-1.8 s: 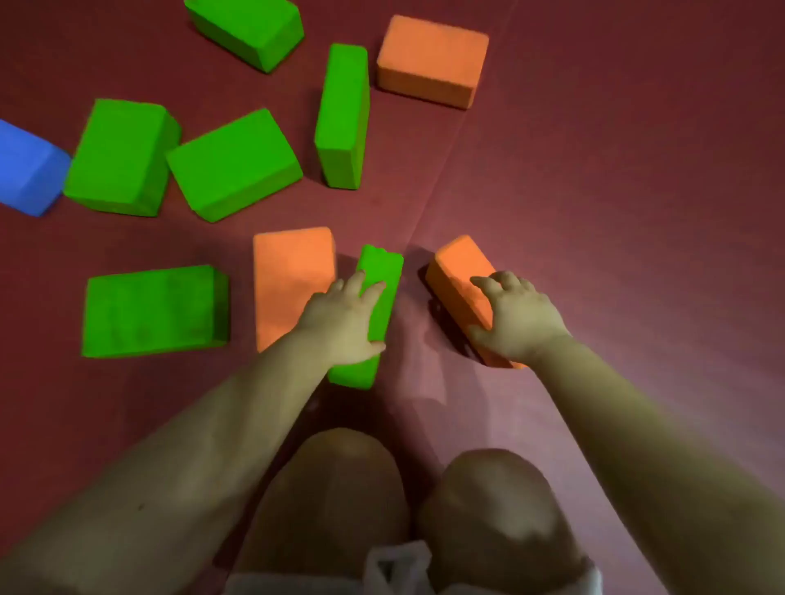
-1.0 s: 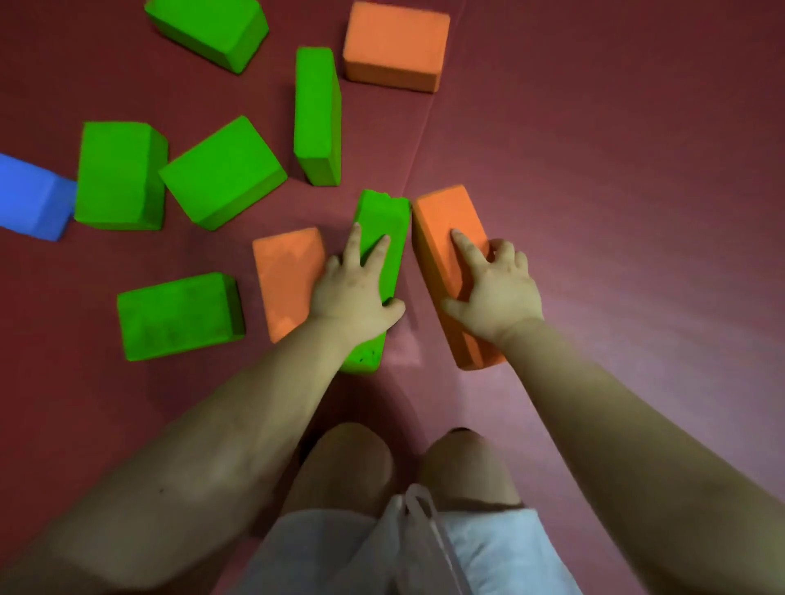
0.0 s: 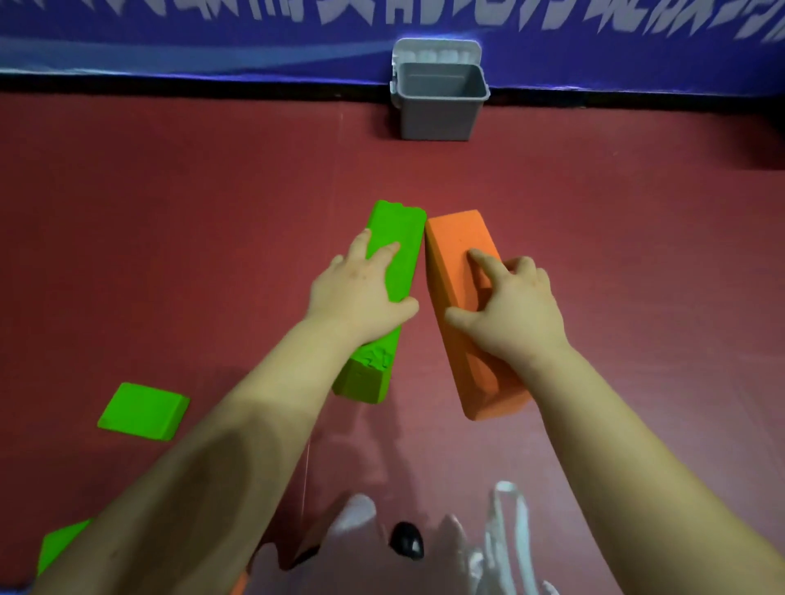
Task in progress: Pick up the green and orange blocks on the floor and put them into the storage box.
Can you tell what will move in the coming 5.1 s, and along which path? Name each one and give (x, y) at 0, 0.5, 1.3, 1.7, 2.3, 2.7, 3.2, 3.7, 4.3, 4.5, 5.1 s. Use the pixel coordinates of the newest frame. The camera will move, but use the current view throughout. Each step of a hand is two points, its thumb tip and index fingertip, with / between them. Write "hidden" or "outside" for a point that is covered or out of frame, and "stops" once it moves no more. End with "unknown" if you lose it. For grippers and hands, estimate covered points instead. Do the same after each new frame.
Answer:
chipped green foam block: (384, 298) (402, 174) (429, 79) (426, 82) (414, 99) stops
orange foam block: (476, 313) (483, 188) (495, 86) (480, 81) (441, 106) stops
orange foam block: (239, 584) (239, 584) (239, 584) (239, 584) (239, 584) (239, 584) (239, 584) (239, 584) (239, 584) (239, 584) (283, 388)
left hand: (415, 300)/(399, 235) (430, 68)/(423, 38) outside outside outside outside (353, 69)/(343, 84) (272, 207)/(265, 229) (265, 370)/(261, 394) (271, 384)/(270, 412) (276, 387)/(270, 418)
right hand: (446, 306)/(472, 243) (455, 64)/(478, 36) outside outside outside outside (346, 66)/(333, 76) (253, 199)/(240, 215) (246, 365)/(236, 381) (248, 390)/(243, 408) (262, 392)/(252, 412)

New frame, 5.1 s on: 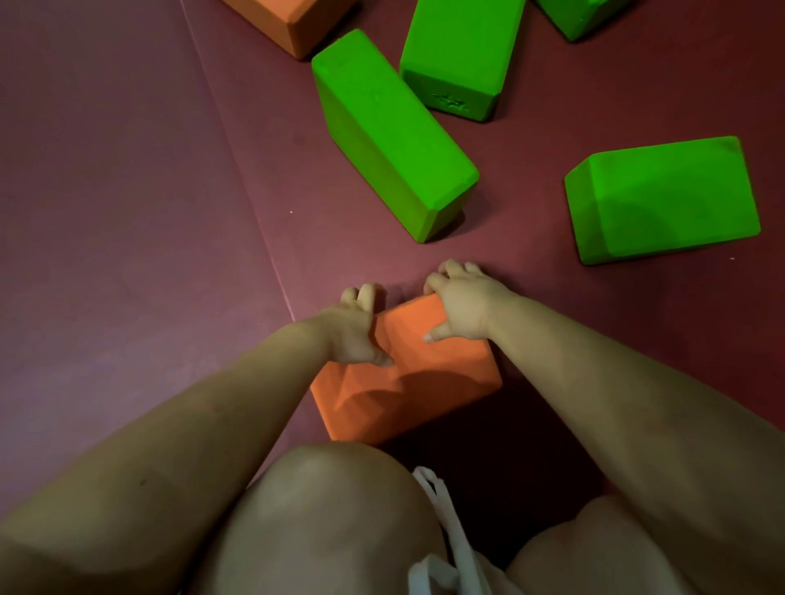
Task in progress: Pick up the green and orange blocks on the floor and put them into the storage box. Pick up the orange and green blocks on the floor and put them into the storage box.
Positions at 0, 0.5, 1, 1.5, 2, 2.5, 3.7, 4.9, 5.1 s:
orange foam block: (407, 368) (368, 326) (370, 321) hidden hidden hidden hidden hidden hidden
green foam block: (394, 135) (394, 135) (605, 37) hidden hidden hidden hidden hidden hidden
left hand: (393, 364)/(378, 289) (362, 323)/(349, 257) (417, 344)/(341, 228) unknown
right hand: (424, 337)/(427, 287) (407, 216)/(473, 132) (598, 163)/(725, 26) unknown

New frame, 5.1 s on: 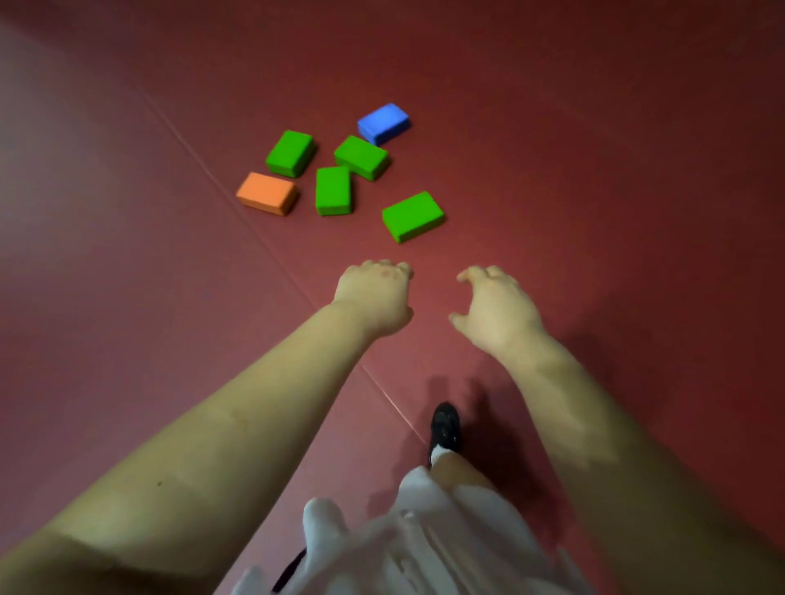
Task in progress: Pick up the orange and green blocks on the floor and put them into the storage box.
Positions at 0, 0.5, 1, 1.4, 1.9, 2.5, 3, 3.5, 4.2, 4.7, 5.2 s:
green foam block: (412, 216) (412, 216) (412, 216) (412, 216) (418, 218) (375, 189) (372, 194) (381, 193) (458, 116) (557, 291) outside
green foam block: (334, 190) (334, 190) (334, 190) (334, 190) (334, 190) (334, 190) (334, 190) (335, 181) (415, 112) (578, 232) outside
left hand: (408, 303)/(405, 269) (387, 134)/(377, 112) (399, 174)/(391, 162) (402, 214)/(390, 203) (404, 224)/(394, 213) (357, 202)/(346, 184) (333, 203)/(311, 197) (337, 191)/(319, 187) (424, 103)/(429, 92) (558, 242)/(620, 242) outside
right hand: (450, 308)/(459, 270) (420, 129)/(423, 108) (417, 168)/(416, 156) (416, 209)/(413, 194) (418, 219)/(416, 206) (372, 197)/(367, 176) (373, 202)/(366, 179) (378, 200)/(375, 177) (443, 115)/(476, 91) (565, 250)/(657, 294) outside

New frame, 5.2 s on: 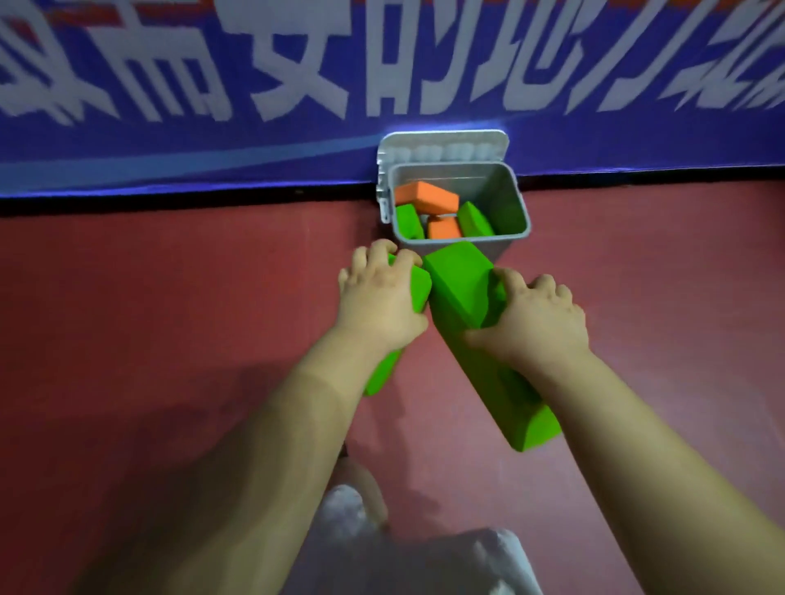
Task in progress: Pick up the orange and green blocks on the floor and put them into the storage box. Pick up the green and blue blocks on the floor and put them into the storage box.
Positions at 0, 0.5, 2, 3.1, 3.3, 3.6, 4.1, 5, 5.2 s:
green foam block: (491, 343) (518, 171) hidden hidden hidden hidden hidden hidden hidden
green foam block: (395, 317) (469, 115) hidden hidden hidden hidden hidden hidden hidden
left hand: (422, 311)/(419, 256) (482, 112)/(487, 85) (149, 594)/outside unknown
right hand: (458, 326)/(497, 269) (504, 117)/(531, 97) (166, 550)/(62, 582) unknown

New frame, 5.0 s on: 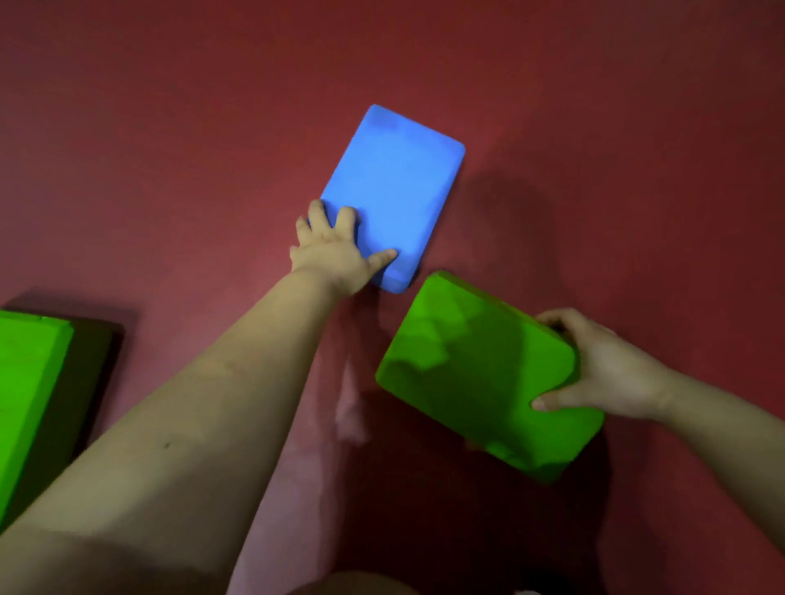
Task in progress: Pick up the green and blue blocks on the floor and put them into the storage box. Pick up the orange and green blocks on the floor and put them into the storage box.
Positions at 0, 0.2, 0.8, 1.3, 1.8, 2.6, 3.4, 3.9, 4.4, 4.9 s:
green foam block: (491, 374) (503, 371) (551, 451) hidden hidden hidden hidden hidden hidden hidden
blue foam block: (391, 196) (387, 200) (401, 253) hidden hidden hidden hidden hidden hidden hidden
left hand: (393, 251)/(351, 214) (393, 258)/(342, 220) (400, 325)/(364, 238) unknown
right hand: (529, 415)/(527, 322) (545, 416)/(548, 328) (573, 495)/(604, 369) unknown

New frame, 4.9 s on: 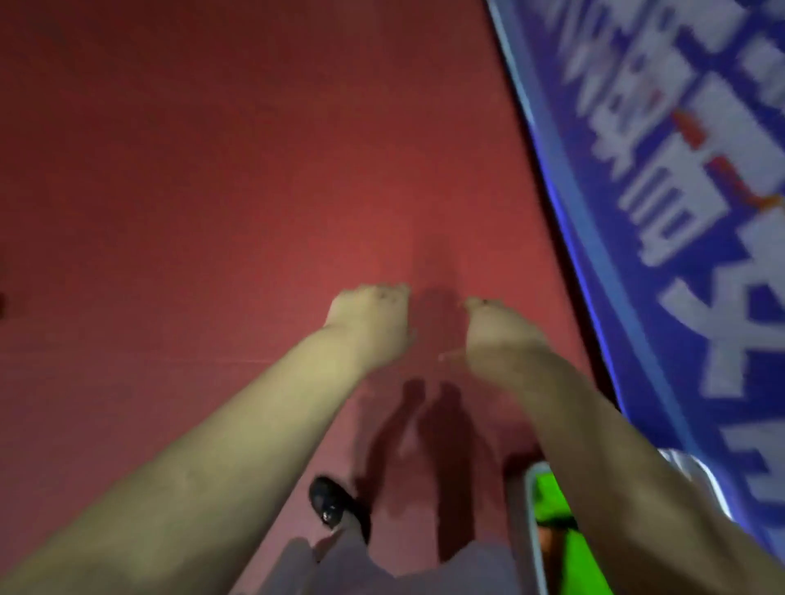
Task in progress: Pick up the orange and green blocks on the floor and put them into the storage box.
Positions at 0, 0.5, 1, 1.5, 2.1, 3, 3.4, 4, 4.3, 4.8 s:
left hand: (420, 329)/(408, 292) outside outside outside outside outside outside outside outside outside
right hand: (445, 352)/(459, 309) outside outside outside outside outside outside outside outside outside

